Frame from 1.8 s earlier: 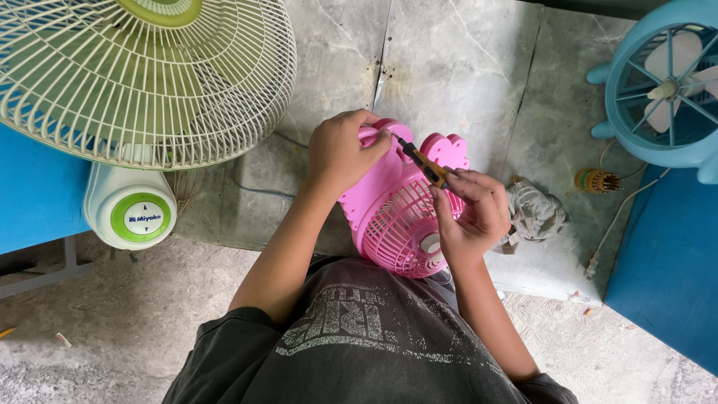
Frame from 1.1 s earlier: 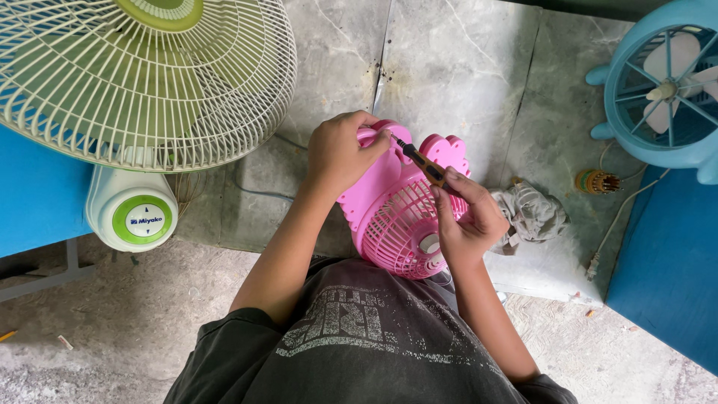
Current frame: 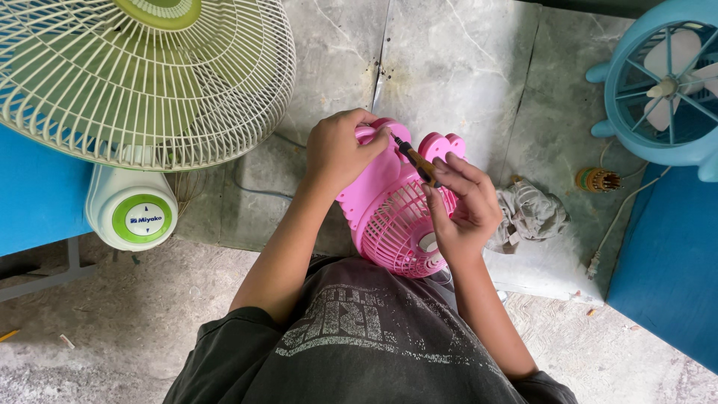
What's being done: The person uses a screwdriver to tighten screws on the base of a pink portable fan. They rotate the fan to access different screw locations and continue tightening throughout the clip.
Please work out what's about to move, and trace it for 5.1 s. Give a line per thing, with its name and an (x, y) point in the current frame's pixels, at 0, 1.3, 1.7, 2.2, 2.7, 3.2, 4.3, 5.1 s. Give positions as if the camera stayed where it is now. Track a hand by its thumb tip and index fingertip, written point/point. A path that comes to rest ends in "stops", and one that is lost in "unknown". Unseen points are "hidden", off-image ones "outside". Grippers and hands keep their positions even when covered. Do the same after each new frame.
left hand: (388, 131)/(376, 123) (387, 132)/(377, 123) (386, 131)/(376, 122) (387, 131)/(377, 123) (387, 132)/(377, 124) (387, 132)/(377, 124) (386, 132)/(376, 124) (389, 145)/(391, 119)
right hand: (427, 185)/(437, 172) (432, 188)/(445, 165) (433, 183)/(432, 165) (443, 176)/(444, 151) (442, 184)/(437, 168) (446, 185)/(442, 169) (445, 184)/(442, 167) (447, 195)/(449, 182)

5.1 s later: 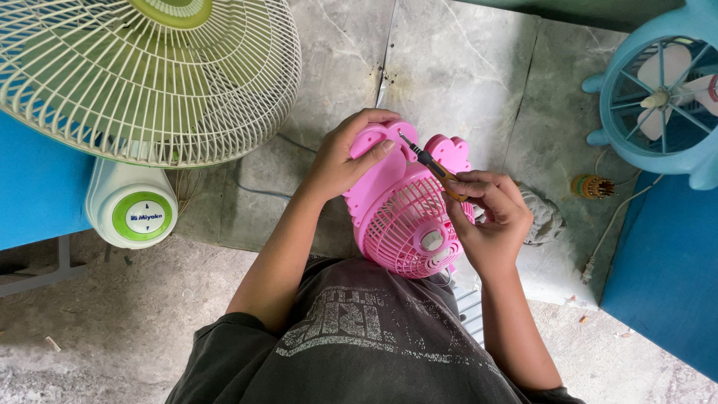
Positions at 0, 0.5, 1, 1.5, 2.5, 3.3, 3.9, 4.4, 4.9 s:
pink portable fan: (406, 202) (406, 201) (407, 201) (407, 201) (413, 206) (394, 182) (387, 175) (388, 167) (388, 167)
orange and black screwdriver: (434, 167) (435, 172) (435, 174) (437, 179) (446, 179) (437, 182) (437, 188) (475, 217) (527, 247)
left hand: (392, 146)/(394, 121) (392, 147)/(399, 132) (397, 157)/(403, 136) (400, 160)/(402, 148) (402, 149)/(412, 147) (371, 139)/(361, 88) (410, 163)/(406, 122) (470, 195)/(479, 166) (522, 212)/(545, 185)
right hand: (448, 197)/(451, 183) (446, 201)/(453, 188) (444, 201)/(453, 188) (445, 204)/(456, 189) (414, 163)/(417, 159) (414, 157)/(414, 157) (422, 159)/(421, 158) (478, 184)/(475, 179) (540, 215)/(538, 212)

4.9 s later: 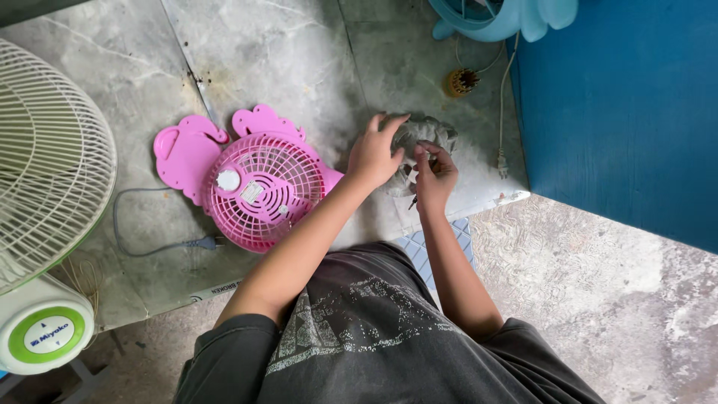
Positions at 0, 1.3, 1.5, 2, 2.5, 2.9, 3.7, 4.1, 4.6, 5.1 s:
pink portable fan: (249, 176) (249, 176) (249, 176) (276, 175) (296, 169) (272, 189) (254, 202) (259, 200) stops
orange and black screwdriver: (423, 183) (419, 181) (380, 191) (283, 187) (264, 168) (259, 183) (196, 232) (195, 232) (181, 233) (173, 228)
left hand: (399, 152)/(404, 116) (384, 163)/(383, 133) (339, 192)/(342, 169) (227, 185)/(186, 178) (226, 154)/(227, 150) (194, 186)/(185, 165) (196, 214)/(147, 179) (199, 211)/(152, 177) (196, 209)/(157, 176) (196, 205)/(159, 174)
right hand: (417, 146)/(418, 144) (436, 150)/(429, 138) (395, 157)/(384, 146) (293, 154)/(287, 147) (283, 161)/(279, 167) (271, 199)/(268, 181) (199, 234)/(190, 223) (197, 237)/(187, 222) (183, 242)/(172, 225) (182, 240)/(167, 224)

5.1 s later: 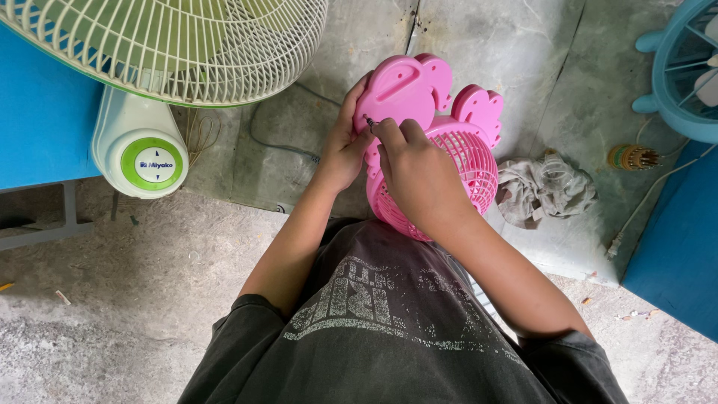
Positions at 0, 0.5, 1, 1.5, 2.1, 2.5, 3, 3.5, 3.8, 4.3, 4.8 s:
pink portable fan: (429, 151) (424, 151) (422, 152) (423, 151) (434, 156) (440, 153) (443, 150) (433, 156) (431, 159) (424, 97) (419, 107)
orange and black screwdriver: (385, 137) (382, 139) (383, 135) (381, 139) (399, 147) (399, 153) (411, 154) (450, 159) (467, 167) (467, 176) (422, 205)
left hand: (378, 127)/(367, 79) (368, 130)/(361, 79) (366, 131)/(360, 79) (366, 131)/(363, 78) (379, 135)/(377, 95) (390, 131)/(389, 88) (399, 136)/(391, 96) (446, 98)/(425, 80) (418, 88)/(410, 81) (340, 112)/(342, 107) (364, 166)/(343, 135)
right hand: (383, 153)/(382, 131) (375, 142)/(386, 129) (394, 147)/(380, 125) (376, 140)/(388, 128) (395, 155)/(402, 138) (399, 151)/(403, 157) (404, 158)/(406, 127) (448, 168)/(449, 129) (466, 172)/(465, 134) (468, 179)/(465, 146) (420, 208)/(409, 184)

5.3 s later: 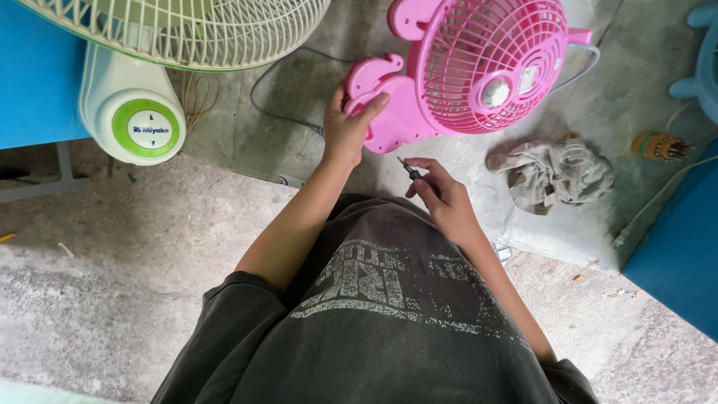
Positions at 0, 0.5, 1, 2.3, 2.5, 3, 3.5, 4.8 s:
pink portable fan: (466, 67) (456, 67) (458, 68) (472, 65) (473, 64) (477, 64) (483, 64) (478, 59)
orange and black screwdriver: (418, 178) (397, 169) (391, 163) (397, 159) stops
left hand: (384, 99)/(369, 79) (374, 99)/(362, 82) (373, 98)/(360, 81) (393, 92)/(379, 75) (395, 92)/(381, 76) (397, 93)/(383, 76) (406, 93)/(392, 76) (402, 91)/(388, 74)
right hand: (418, 186)/(409, 162) (397, 174)/(397, 159) (391, 171)/(395, 156) (392, 164)/(402, 151) (396, 165)/(405, 154) (398, 154)/(398, 158) (396, 165)/(407, 156) (407, 159)/(396, 144)

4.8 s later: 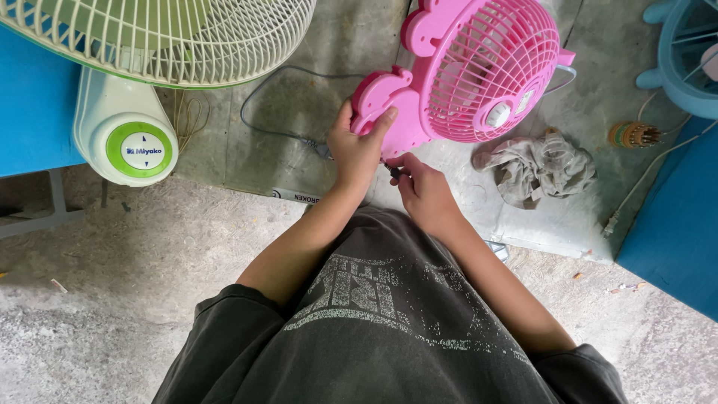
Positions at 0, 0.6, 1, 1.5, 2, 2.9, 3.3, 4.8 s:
pink portable fan: (463, 75) (465, 64) (454, 120) (492, 119) (451, 125) (444, 126) (447, 128) (452, 119)
orange and black screwdriver: (396, 173) (452, 148) (524, 115) (585, 75) (544, 86) (480, 76) (481, 76) (470, 73)
left hand: (392, 110)/(378, 95) (405, 65)/(382, 24) (474, 84)/(478, 37) (482, 125)/(485, 72) (455, 57)/(434, 62) (451, 57)/(434, 46) (455, 58)/(439, 49) (444, 59)/(421, 60)
right hand: (402, 176)/(390, 161) (452, 154)/(440, 119) (501, 115)/(530, 70) (563, 62)/(594, 34) (525, 68)/(547, 47) (471, 75)/(482, 65) stops

